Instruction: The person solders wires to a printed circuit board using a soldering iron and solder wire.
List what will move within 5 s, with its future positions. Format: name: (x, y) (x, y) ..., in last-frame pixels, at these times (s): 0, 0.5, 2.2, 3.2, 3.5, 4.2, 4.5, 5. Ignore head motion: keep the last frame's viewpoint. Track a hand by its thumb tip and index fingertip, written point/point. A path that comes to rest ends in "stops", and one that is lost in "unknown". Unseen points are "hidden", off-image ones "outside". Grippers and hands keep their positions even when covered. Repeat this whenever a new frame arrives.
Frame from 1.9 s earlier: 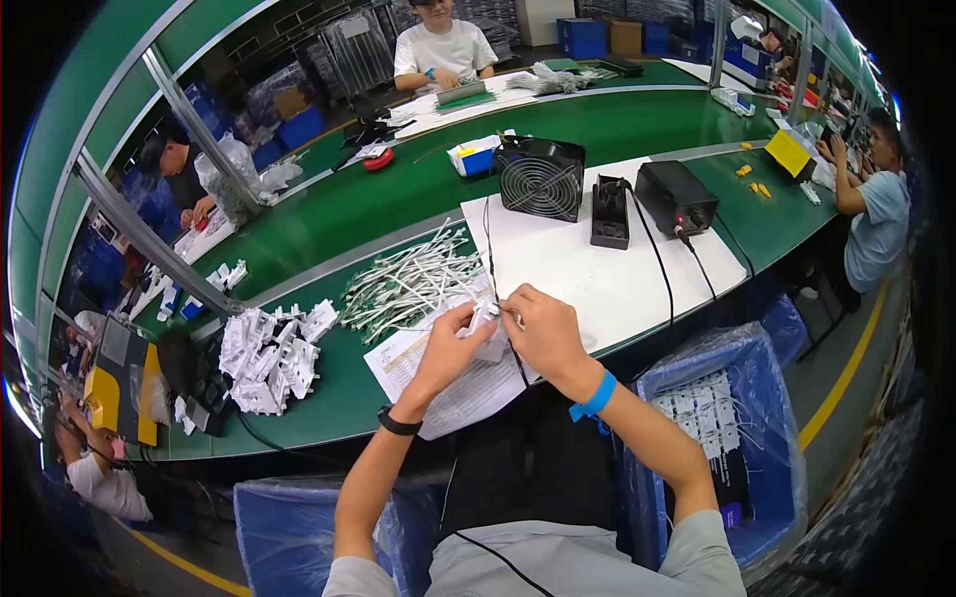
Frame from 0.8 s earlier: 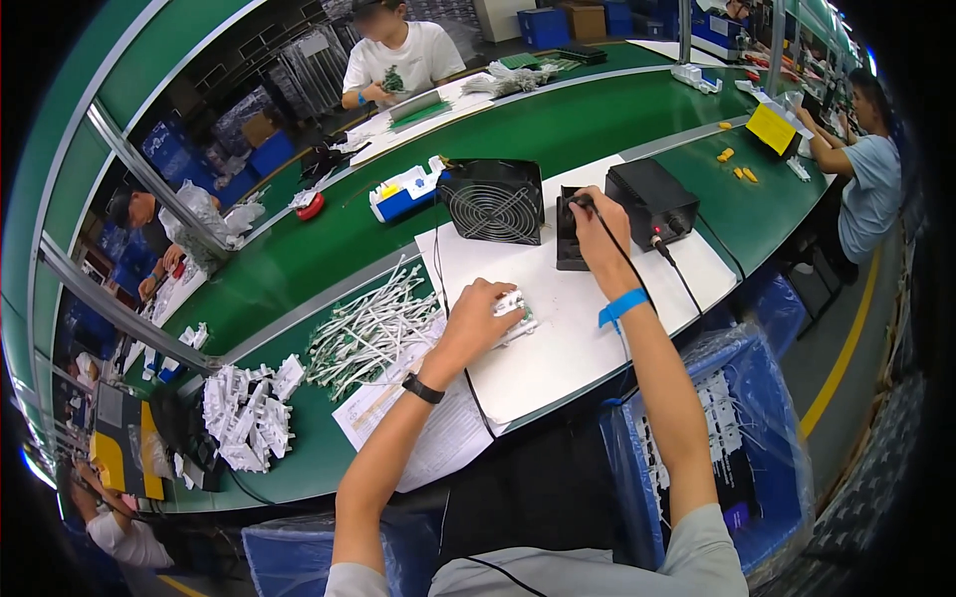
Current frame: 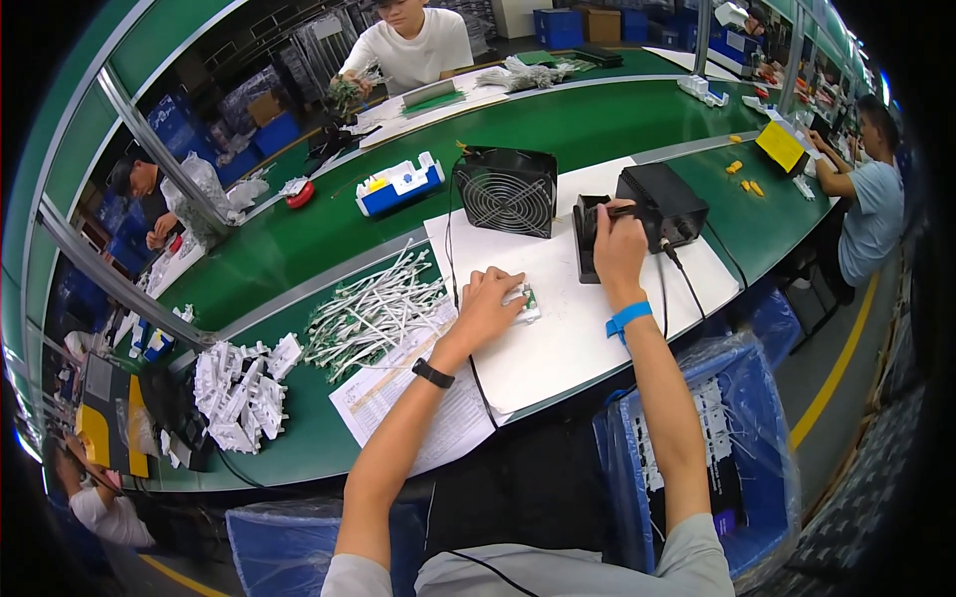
black soldering iron: (621, 212) (627, 265) (592, 276) (589, 276) (588, 277) (600, 280) stops
left hand: (522, 301)/(521, 277) (513, 314)/(508, 281) (509, 326)/(520, 309) (510, 326)/(520, 309) (510, 326)/(520, 309) (508, 327)/(524, 300) (507, 327)/(525, 298) unknown
right hand: (599, 206)/(605, 212) (619, 251)/(623, 251) (581, 273)/(585, 276) (581, 274)/(585, 276) (580, 275)/(585, 275) (586, 280)/(592, 282) (578, 287)/(583, 287) (576, 290)/(582, 289)

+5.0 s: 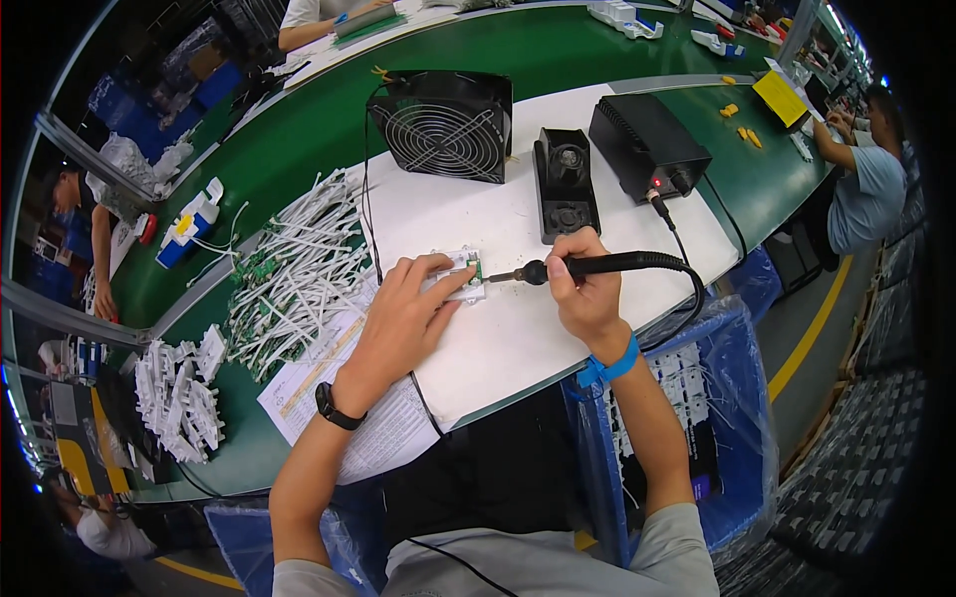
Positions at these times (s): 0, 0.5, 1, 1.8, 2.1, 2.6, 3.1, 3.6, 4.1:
black soldering iron: (572, 267) (569, 267) (596, 257) (537, 283) (524, 302) (514, 292) stops
right hand: (539, 262)/(547, 260) (540, 260)/(546, 260) (578, 239)/(585, 234) (525, 241)/(530, 245) (523, 257)/(527, 261) (508, 260)/(515, 261) (509, 256)/(517, 260) stops

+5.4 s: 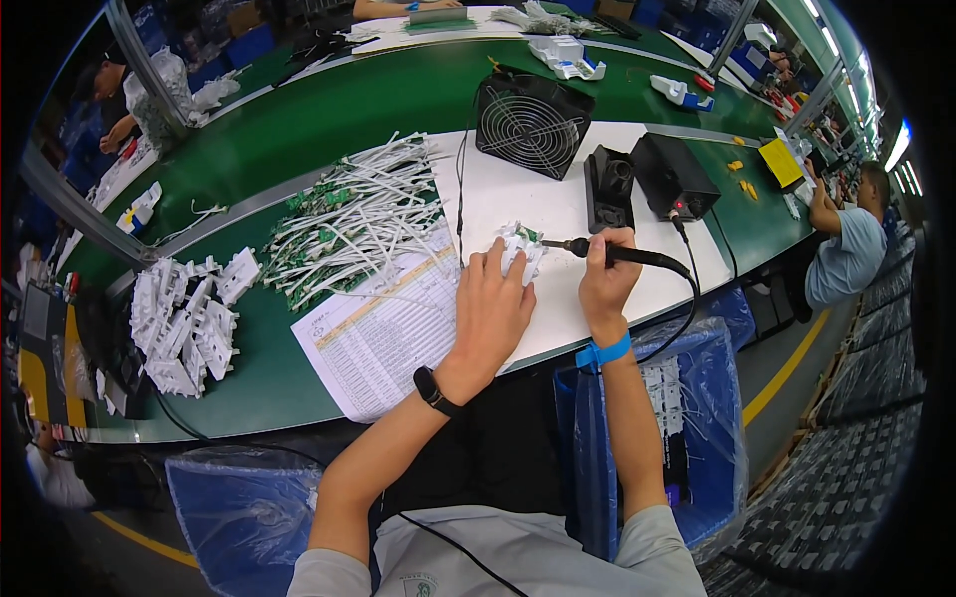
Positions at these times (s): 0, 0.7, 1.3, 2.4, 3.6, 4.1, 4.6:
black soldering iron: (608, 251) (621, 253) (642, 171) (629, 170) stops
white plastic housing with circuit board: (520, 249) (519, 244) (525, 236) (248, 140) (99, 216) stops
white wire with small green board: (208, 210) (208, 210) (208, 210) (208, 210) (177, 166) (263, 221) (263, 221)
white wire with small green board: (170, 236) (170, 236) (170, 236) (170, 236) (170, 236) (170, 236) (136, 276)
left hand: (524, 287)/(520, 255) (525, 286)/(520, 253) (527, 290)/(519, 255) (285, 144)/(258, 130) (191, 177)/(193, 176) (109, 279)/(103, 280) (124, 254)/(113, 276)
right hand: (592, 235)/(593, 241) (612, 235)/(611, 242) (624, 162)/(627, 165) (542, 245)/(561, 265) (392, 183)/(389, 172) (563, 244)/(561, 235) (620, 248)/(624, 237)

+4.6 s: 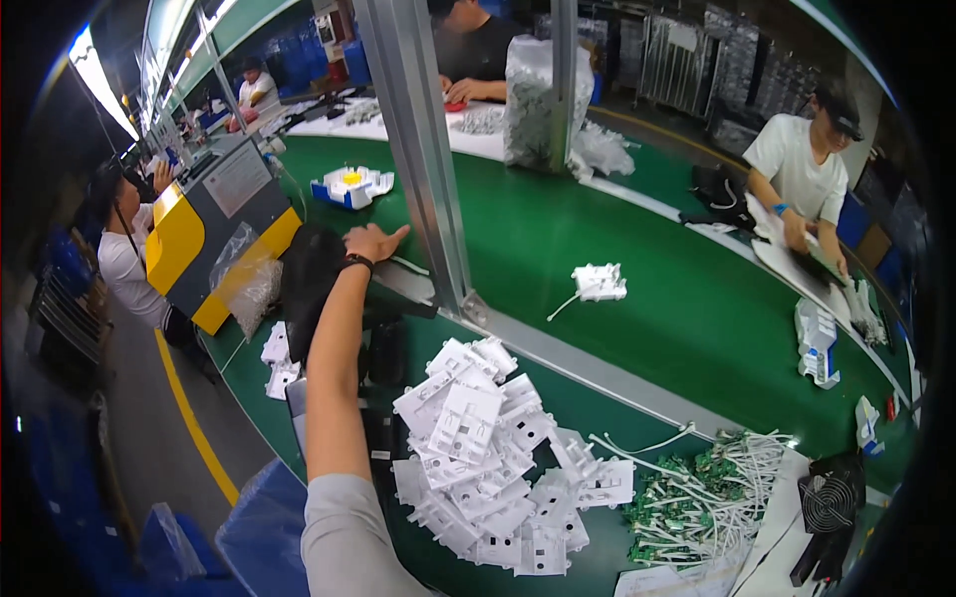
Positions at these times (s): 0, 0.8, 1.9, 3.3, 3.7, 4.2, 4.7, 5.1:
white plastic housing: hidden hidden hidden (551, 516) (551, 516) (606, 495) (629, 492) (639, 557)
small green circuit board with white wire: hidden hidden (754, 595) outside outside outside outside outside
white wire with small green board: (408, 266) (435, 264) (742, 454) hidden hidden hidden hidden hidden
left hand: (407, 226)/(370, 225) (437, 266)/(425, 264) (773, 490)/(746, 483) (571, 552)/(555, 521) (548, 540)/(542, 530) (592, 523)/(585, 507) (599, 532)/(610, 520) (641, 542)/(643, 533)
right hand: outside/(796, 592) outside (758, 596)/(757, 591) outside outside outside outside outside

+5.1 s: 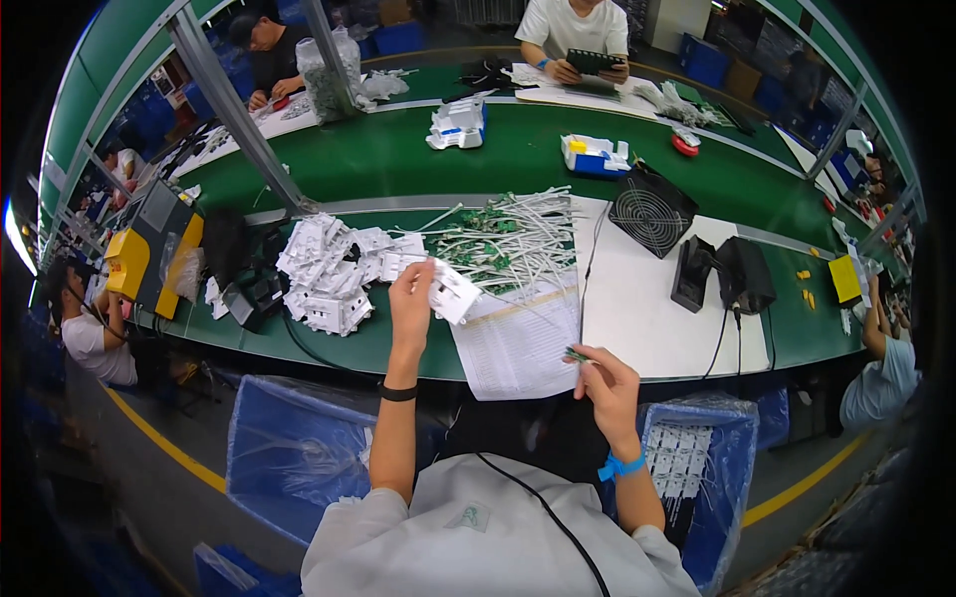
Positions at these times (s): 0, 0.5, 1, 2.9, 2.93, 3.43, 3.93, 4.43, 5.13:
black soldering iron: (714, 263) (714, 263) (714, 263) (714, 263) (714, 263) (714, 263) (714, 263) (716, 271) (722, 317)
white plastic housing: (451, 291) (530, 338) (528, 328) (530, 326) (531, 326) (569, 314) (595, 331) (628, 319) (620, 315)
small green circuit board with white wire: (577, 357) (557, 314) (550, 316) (537, 307) (538, 306) (576, 299) (609, 319) (636, 312) (627, 313)
left hand: (423, 264)/(432, 265) (530, 332)/(524, 311) (529, 321)/(530, 305) (534, 310)/(532, 306) (534, 308)/(533, 306) (568, 303)/(566, 304) (609, 324)/(599, 308) (633, 320)/(636, 300) (624, 315)/(632, 292)
right hand: (583, 366)/(573, 348) (557, 328)/(558, 308) (559, 318)/(559, 315) (558, 332)/(556, 314) (559, 332)/(560, 314) (590, 330)/(596, 319) (694, 287)/(704, 286) (708, 262)/(713, 260) (712, 301)/(719, 302)

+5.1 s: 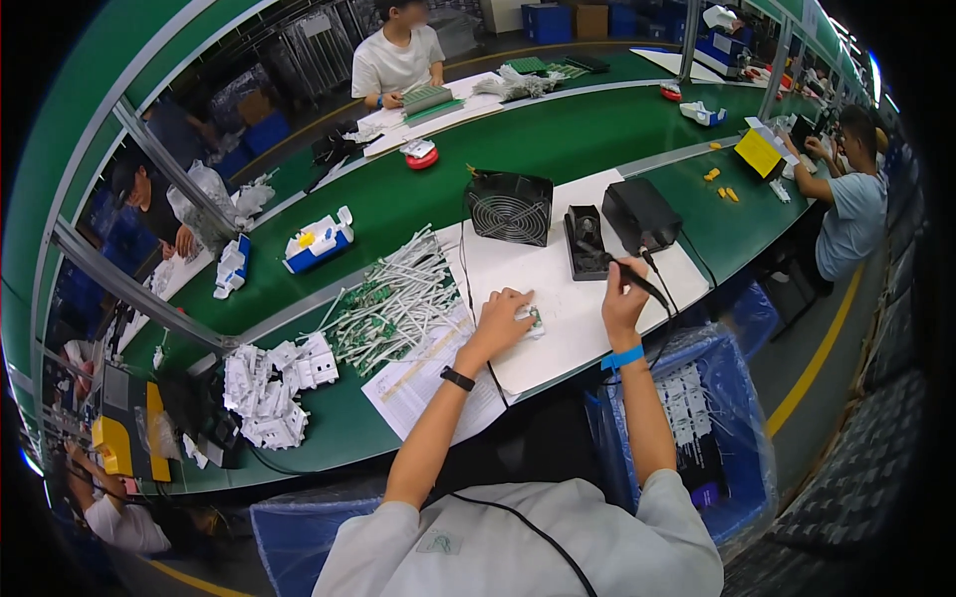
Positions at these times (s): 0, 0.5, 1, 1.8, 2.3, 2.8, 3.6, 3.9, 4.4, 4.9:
black soldering iron: (627, 273) (598, 289) (588, 298) stops
left hand: (531, 318)/(530, 292) (525, 344)/(527, 320) stops
right hand: (610, 264)/(618, 260) (586, 284)/(587, 285) (575, 294)/(578, 297) (575, 292)/(576, 294) (576, 291)/(577, 294) (576, 291)/(577, 295) (584, 293)/(585, 299) (577, 299)/(580, 303) stops

